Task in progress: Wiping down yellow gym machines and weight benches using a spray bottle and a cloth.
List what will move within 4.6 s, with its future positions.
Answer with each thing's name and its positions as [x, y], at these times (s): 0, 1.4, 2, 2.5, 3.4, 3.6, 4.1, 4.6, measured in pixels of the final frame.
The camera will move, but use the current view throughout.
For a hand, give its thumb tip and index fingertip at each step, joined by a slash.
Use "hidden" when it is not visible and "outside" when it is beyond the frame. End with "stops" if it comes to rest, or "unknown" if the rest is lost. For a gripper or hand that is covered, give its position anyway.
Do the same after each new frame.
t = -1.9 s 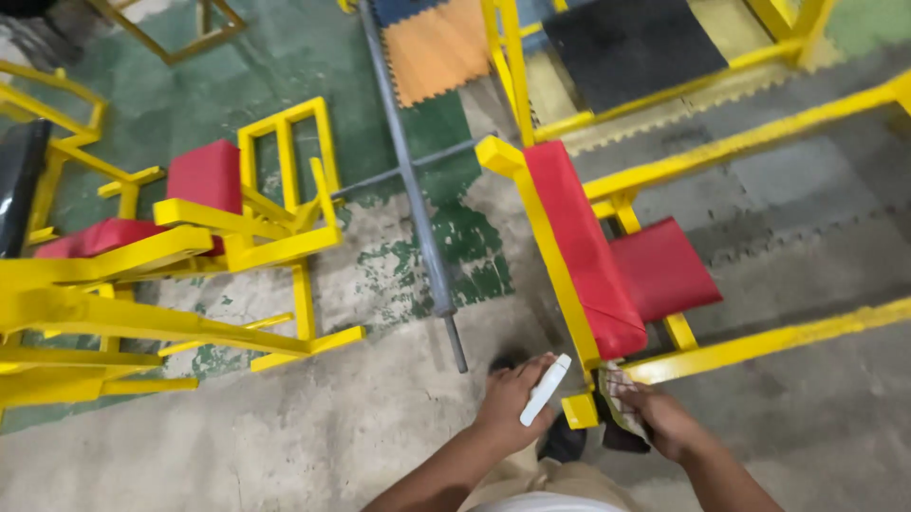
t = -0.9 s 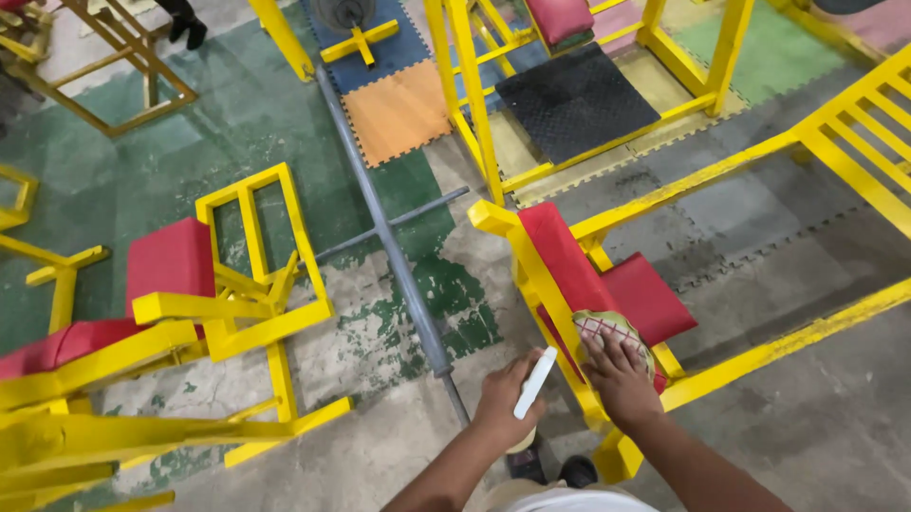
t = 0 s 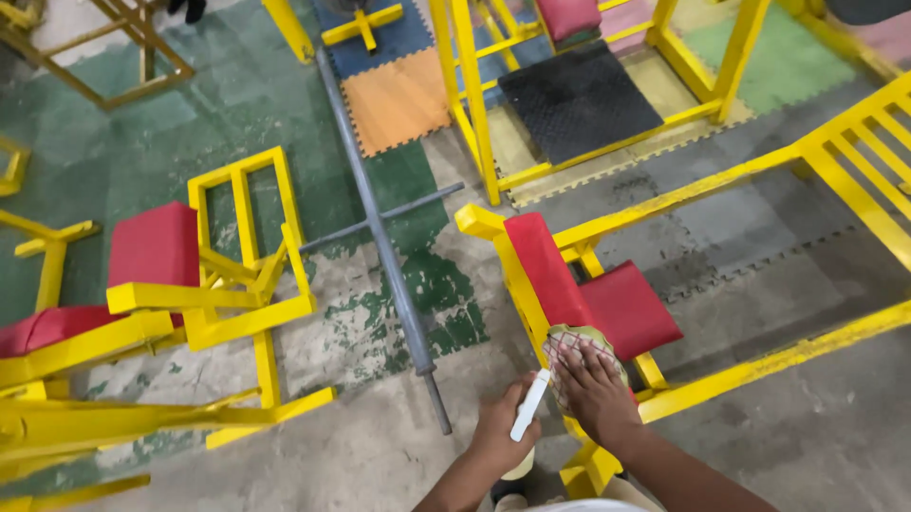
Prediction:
spray bottle with white trigger head: [527, 415] [589, 438] [588, 488] [587, 495] [585, 507] outside outside outside
red-checked cloth with black back: [584, 366] [599, 395] [575, 332] [673, 417] [599, 450] [658, 435] [577, 455] [591, 442]
left hand: [534, 422]/[534, 375] [597, 444]/[583, 397] [597, 498]/[576, 446] [591, 498]/[575, 447] outside/[576, 471] outside/[578, 476] outside/[565, 466] outside/[595, 474]
right hand: [571, 400]/[557, 361] [612, 420]/[588, 399] [574, 349]/[564, 331] [687, 422]/[677, 409] [616, 451]/[603, 434] [663, 442]/[653, 427] [589, 470]/[582, 439] [586, 443]/[594, 423]

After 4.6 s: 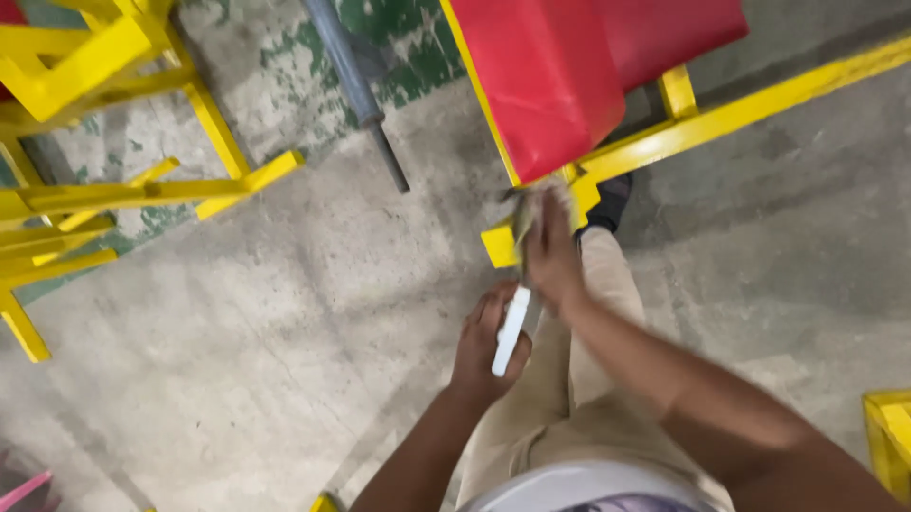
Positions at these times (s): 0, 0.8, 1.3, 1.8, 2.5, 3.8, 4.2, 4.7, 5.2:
spray bottle with white trigger head: [510, 336] [566, 330] [611, 304] [620, 302] [663, 277] [733, 258] [761, 281] [793, 282] [801, 259]
red-checked cloth with black back: [538, 222] [650, 259] [683, 267] [716, 256] [866, 130] [688, 198] [900, 168] [780, 255] [856, 249]
left hand: [519, 336]/[512, 289] [569, 335]/[576, 285] [623, 301]/[626, 261] [631, 291]/[620, 264] [678, 275]/[647, 236] [737, 256]/[736, 209] [762, 282]/[773, 233] [790, 285]/[820, 239] [799, 274]/[832, 230]
right hand: [530, 226]/[547, 197] [661, 256]/[652, 243] [698, 259]/[689, 243] [729, 249]/[717, 238] [843, 154]/[870, 126] [699, 218]/[674, 195] [880, 186]/[884, 167] [808, 264]/[794, 247] [873, 257]/[857, 238]

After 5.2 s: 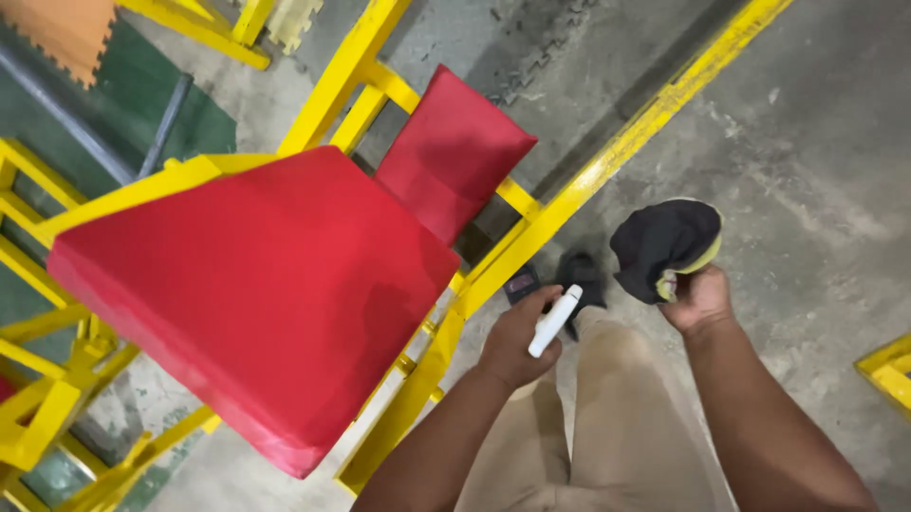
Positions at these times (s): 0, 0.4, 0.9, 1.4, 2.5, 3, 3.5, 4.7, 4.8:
spray bottle with white trigger head: [548, 329] [579, 278] [591, 229] [620, 186] [631, 159] [636, 171] [651, 178] [711, 104] [712, 97]
red-checked cloth with black back: [666, 247] [665, 248] [706, 207] [781, 7] [690, 64] [640, 167] [684, 182] [763, 114] [776, 82]
left hand: [557, 341]/[558, 292] [590, 282]/[590, 243] [604, 226]/[592, 204] [627, 196]/[626, 153] [635, 170]/[638, 124] [637, 181]/[643, 140] [654, 191]/[660, 143] [718, 111]/[713, 71] [719, 106]/[712, 62]
right hand: [682, 250]/[662, 236] [689, 246]/[672, 234] [726, 209]/[717, 195] [789, 28]/[784, 9] [701, 76]/[688, 67] [661, 174]/[647, 157] [696, 183]/[684, 160] [782, 120]/[775, 98] [799, 94]/[792, 70]

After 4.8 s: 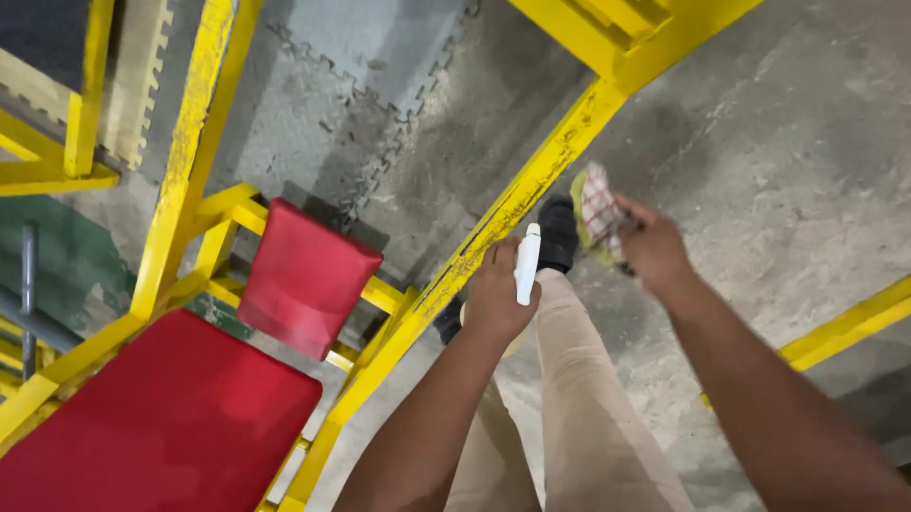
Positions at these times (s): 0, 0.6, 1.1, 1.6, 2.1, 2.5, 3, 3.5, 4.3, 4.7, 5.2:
spray bottle with white trigger head: [524, 276] [533, 252] [542, 243] [578, 224] [569, 237] [566, 239] [550, 273] [443, 284] [559, 170] [568, 120] [574, 108]
red-checked cloth with black back: [602, 216] [542, 207] [634, 77] outside outside [683, 7] [552, 182] [463, 208] [661, 15] outside outside
left hand: [532, 284]/[517, 241] [542, 260]/[521, 209] [548, 249]/[537, 200] [584, 222]/[578, 165] [577, 234]/[569, 181] [573, 237]/[565, 183] [553, 280]/[549, 221] [451, 291]/[438, 226] [577, 176]/[549, 104] [591, 127]/[546, 57] [590, 93]/[554, 58]
right hand: [623, 230]/[616, 200] [540, 228]/[531, 217] [653, 87]/[649, 65] outside outside [659, 47]/[649, 15] [571, 187]/[557, 170] [481, 223]/[466, 194] [667, 67]/[636, 35] outside [729, 6]/[698, 4]

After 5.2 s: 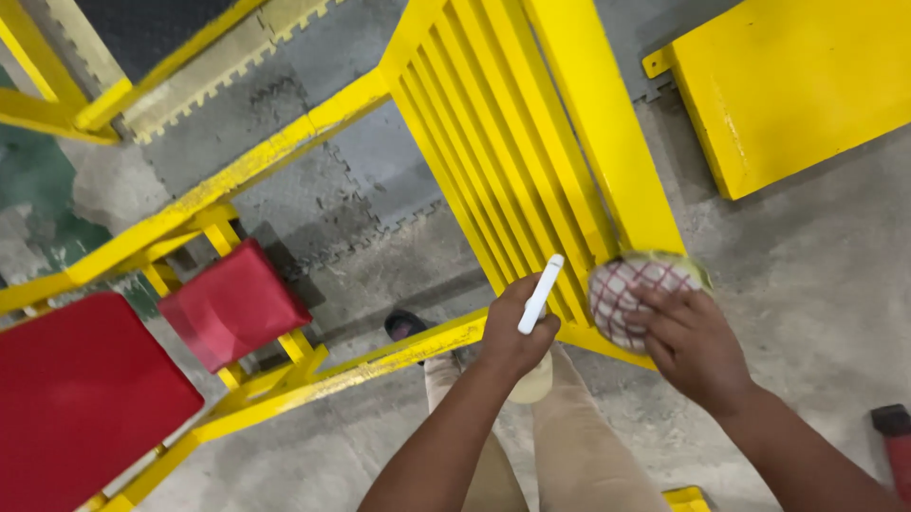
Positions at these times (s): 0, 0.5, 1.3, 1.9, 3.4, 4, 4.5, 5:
spray bottle with white trigger head: [537, 316] [544, 307] [544, 282] [532, 287] [533, 298] [536, 292] [549, 297] [568, 314]
red-checked cloth with black back: [643, 299] [614, 258] [602, 264] [521, 147] [509, 61] [686, 243] [569, 4] [634, 122]
left hand: [550, 317]/[545, 275] [557, 308]/[548, 275] [556, 293]/[538, 248] [545, 299]/[524, 256] [547, 306]/[528, 258] [552, 304]/[536, 247] [565, 309]/[556, 252] [581, 327]/[574, 267]
right hand: [645, 330]/[632, 317] [606, 294]/[578, 252] [615, 291]/[570, 268] [535, 177]/[509, 147] [535, 102]/[513, 72] [707, 287]/[678, 263] [568, 59]/outside [627, 168]/[623, 115]

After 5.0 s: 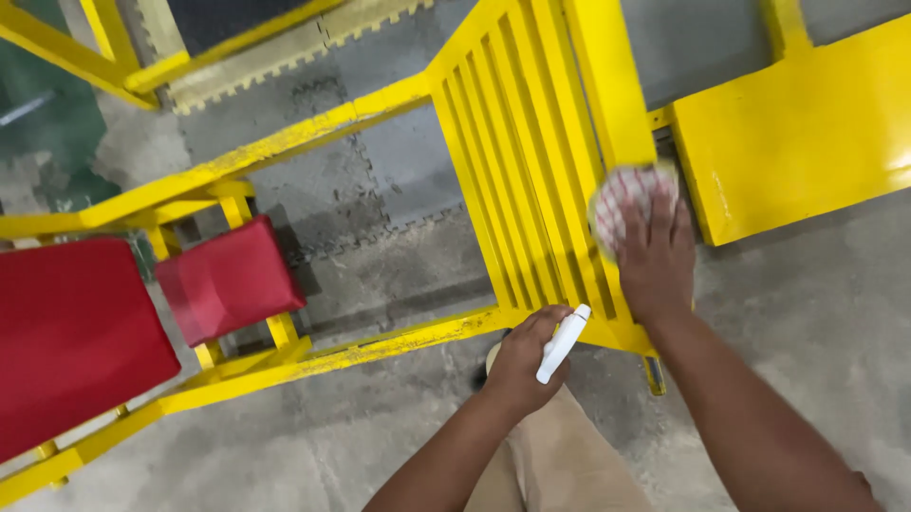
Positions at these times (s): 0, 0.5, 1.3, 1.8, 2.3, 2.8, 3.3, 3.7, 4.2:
spray bottle with white trigger head: [554, 348] [554, 431] outside outside outside outside outside [679, 334] [641, 294]
red-checked cloth with black back: [633, 210] [650, 323] outside outside outside outside [705, 281] [657, 62] [583, 180]
left hand: [562, 361]/[568, 312] [568, 439]/[572, 379] outside outside outside outside outside [707, 328]/[608, 260] [656, 282]/[557, 227]
right hand: [620, 244]/[627, 203] [667, 330]/[658, 294] outside outside outside outside/[885, 462] [752, 217]/[690, 247] [659, 55]/[642, 39] [622, 213]/[582, 210]

